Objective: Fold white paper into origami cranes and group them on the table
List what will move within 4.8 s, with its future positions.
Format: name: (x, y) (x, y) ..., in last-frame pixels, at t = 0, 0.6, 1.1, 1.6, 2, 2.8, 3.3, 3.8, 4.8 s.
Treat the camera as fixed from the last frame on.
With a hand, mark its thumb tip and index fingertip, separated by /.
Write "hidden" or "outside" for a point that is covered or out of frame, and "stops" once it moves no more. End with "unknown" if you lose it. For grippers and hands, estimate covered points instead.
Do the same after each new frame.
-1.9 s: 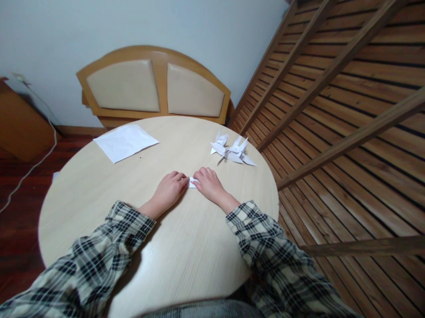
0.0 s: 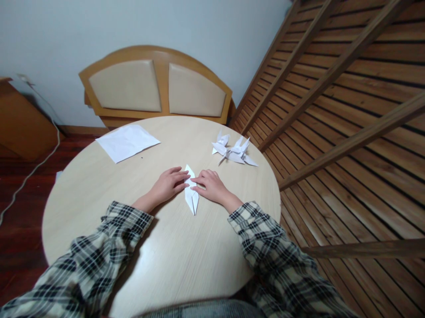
partly folded white paper crane: (191, 189) (190, 189) (189, 188) (189, 188) (189, 186) (197, 183) (188, 179) (187, 183) (190, 190)
left hand: (187, 184)/(191, 177) (187, 183)/(185, 173) (187, 178)/(186, 173) (186, 183)/(186, 179) (185, 183)/(189, 179) (191, 194)/(194, 192) (179, 181)/(185, 180) (182, 183)/(182, 186) (183, 186)/(188, 187)
right hand: (191, 189)/(190, 181) (192, 188)/(192, 184) (192, 195)/(189, 189) (192, 195)/(189, 188) (199, 179)/(196, 171) (203, 179)/(203, 166) (203, 184)/(194, 182) (199, 192)/(188, 192) (193, 190)/(192, 190)

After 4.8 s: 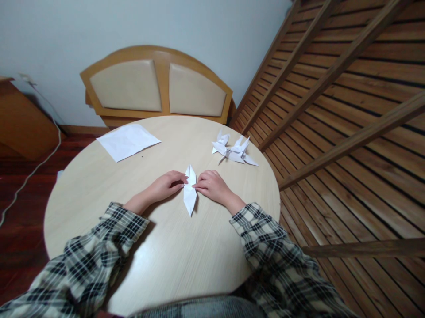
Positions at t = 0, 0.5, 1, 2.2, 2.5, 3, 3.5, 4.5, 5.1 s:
left hand: (183, 185)/(188, 185) (185, 188)/(188, 186) (191, 188)/(192, 186) (189, 180)/(185, 185) (188, 181)/(186, 178) (191, 182)/(191, 183) stops
right hand: (194, 189)/(193, 189) (197, 184)/(196, 187) (196, 182)/(196, 186) (195, 179)/(197, 183) (194, 179)/(197, 183) (194, 180)/(197, 184) (194, 179)/(198, 184) (197, 179)/(196, 176) (195, 181)/(195, 176)

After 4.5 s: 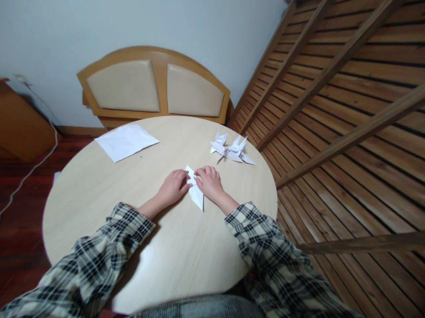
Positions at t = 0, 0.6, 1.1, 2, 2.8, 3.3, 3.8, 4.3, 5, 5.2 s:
partly folded white paper crane: (195, 187) (194, 188) (194, 188) (192, 186) (193, 187) (192, 187) (193, 187) (192, 186) (192, 174) (195, 174)
left hand: (191, 184)/(189, 180) (190, 184)/(189, 179) (190, 184)/(189, 180) (188, 183)/(187, 181) (183, 183)/(192, 181) (186, 188)/(192, 183) (189, 189)/(191, 183) (187, 187)/(191, 181) (186, 182)/(189, 178) (181, 174)/(184, 173)
right hand: (196, 178)/(195, 175) (194, 181)/(194, 175) (193, 181)/(195, 175) (198, 182)/(189, 180) (198, 180)/(193, 180) (197, 181)/(191, 181) (200, 184)/(190, 182) (199, 189)/(189, 179) (194, 179)/(192, 179) (193, 179)/(192, 179)

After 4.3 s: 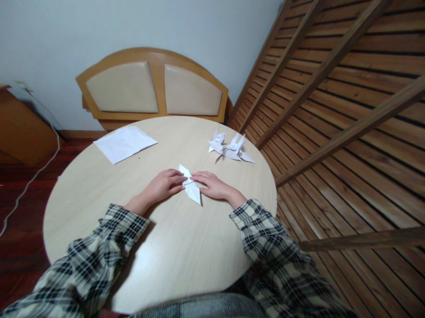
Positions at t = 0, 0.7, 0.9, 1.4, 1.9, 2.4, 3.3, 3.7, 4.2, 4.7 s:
partly folded white paper crane: (191, 185) (190, 174) (193, 173) (190, 188) (191, 187) (191, 182) (190, 184) (190, 187) (192, 185) (190, 174)
left hand: (185, 187)/(189, 180) (184, 181)/(187, 177) (179, 174)/(182, 173) (178, 177)/(183, 179) (181, 176)/(186, 170) (183, 182)/(191, 176) (183, 182)/(188, 179) (183, 184)/(189, 183) (187, 187)/(189, 185) (190, 181)/(185, 185)
right hand: (198, 188)/(188, 179) (192, 178)/(190, 179) (191, 178)/(190, 179) (190, 191)/(188, 185) (193, 185)/(185, 183) (195, 183)/(187, 179) (196, 184)/(187, 182) (196, 185)/(192, 184) (197, 185)/(195, 185) (192, 181)/(196, 183)

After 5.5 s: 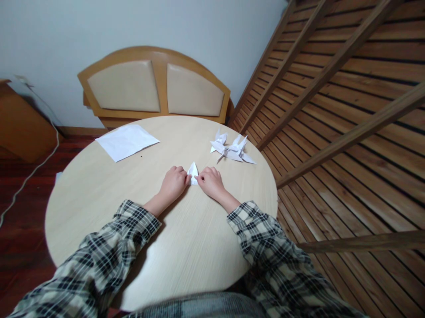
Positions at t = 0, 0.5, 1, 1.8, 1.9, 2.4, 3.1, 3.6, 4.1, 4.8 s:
left hand: (191, 175)/(187, 183) (189, 175)/(185, 181) (190, 178)/(191, 174) (192, 179)/(197, 174) (191, 178)/(197, 174) (193, 180)/(196, 174) (191, 178)/(187, 171) (192, 179)/(192, 171) (188, 172)/(190, 169) (186, 170)/(187, 163)
right hand: (195, 176)/(197, 181) (196, 177)/(199, 179) (195, 177)/(199, 181) (196, 179)/(193, 171) (196, 180)/(193, 172) (198, 177)/(195, 172) (196, 178)/(196, 174) (194, 179)/(194, 173) (196, 173)/(194, 171) (192, 177)/(195, 175)

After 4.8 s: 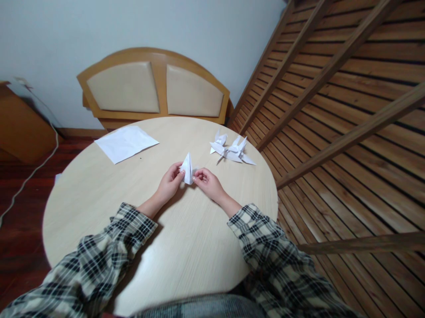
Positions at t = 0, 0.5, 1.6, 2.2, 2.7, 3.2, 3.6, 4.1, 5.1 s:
partly folded white paper crane: (187, 170) (188, 170) (196, 171) (193, 174) (192, 179) (190, 181) (194, 175) (195, 173) (191, 175)
left hand: (185, 172)/(186, 165) (185, 172)/(186, 165) (195, 182)/(192, 179) (187, 180)/(189, 177) (186, 179)/(189, 178) (187, 180)/(194, 171) (187, 178)/(190, 172) (188, 180)/(191, 177) (193, 184)/(192, 177)

